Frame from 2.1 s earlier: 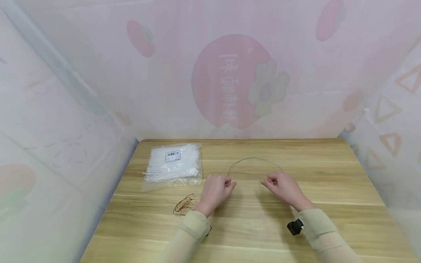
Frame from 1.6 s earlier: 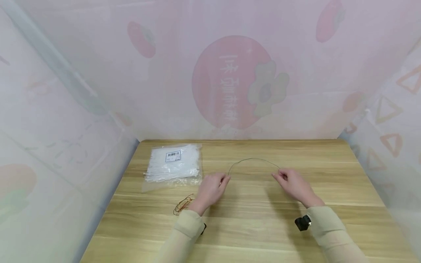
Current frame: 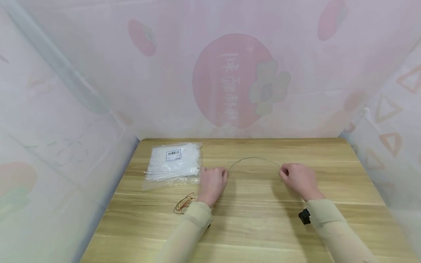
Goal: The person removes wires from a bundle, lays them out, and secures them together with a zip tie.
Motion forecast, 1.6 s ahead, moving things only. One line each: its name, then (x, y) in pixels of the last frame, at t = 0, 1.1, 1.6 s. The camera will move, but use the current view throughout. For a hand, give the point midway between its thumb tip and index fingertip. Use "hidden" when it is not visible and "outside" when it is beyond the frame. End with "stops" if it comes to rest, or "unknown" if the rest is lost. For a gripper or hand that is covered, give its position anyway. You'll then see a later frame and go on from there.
left hand: (221, 174) (224, 166) unknown
right hand: (279, 174) (272, 166) unknown

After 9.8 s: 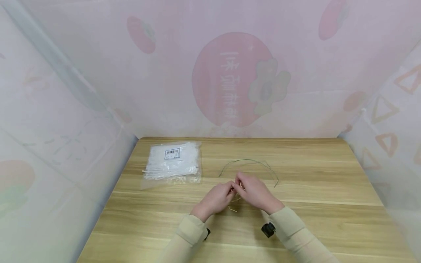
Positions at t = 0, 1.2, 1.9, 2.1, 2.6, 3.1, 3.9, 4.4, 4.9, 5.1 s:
red wire: (235, 188) (241, 180) (252, 183) (251, 183) (250, 183) (250, 183) (243, 180) (241, 176) (242, 173) (243, 173)
dark brown wire: (234, 199) (222, 197) (210, 197) (205, 196) (192, 202) (193, 199) (190, 198) stops
yellow wire: (232, 205) (220, 200) (209, 200) (202, 199) (189, 204) (187, 201) stops
left hand: (231, 191) (215, 190) (203, 190) (197, 189) (188, 195) (182, 195) (212, 182) (234, 184) (231, 182) (229, 180)
right hand: (229, 186) (253, 176) (256, 176) (255, 178) (255, 178) (254, 178) (247, 173) (243, 173) (247, 171) (247, 174)

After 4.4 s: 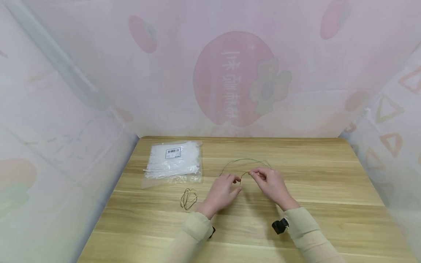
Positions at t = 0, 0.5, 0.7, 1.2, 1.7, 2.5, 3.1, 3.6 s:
red wire: (242, 176) (243, 173) (244, 173) (244, 174) (245, 173) (246, 172) (247, 170) (246, 166)
left hand: (235, 184) (232, 182) (230, 179) (226, 180) (223, 177) (217, 175) (216, 173) (210, 170)
right hand: (244, 172) (247, 171) (248, 174) (251, 178) (259, 177) (265, 176) (270, 173) (270, 172)

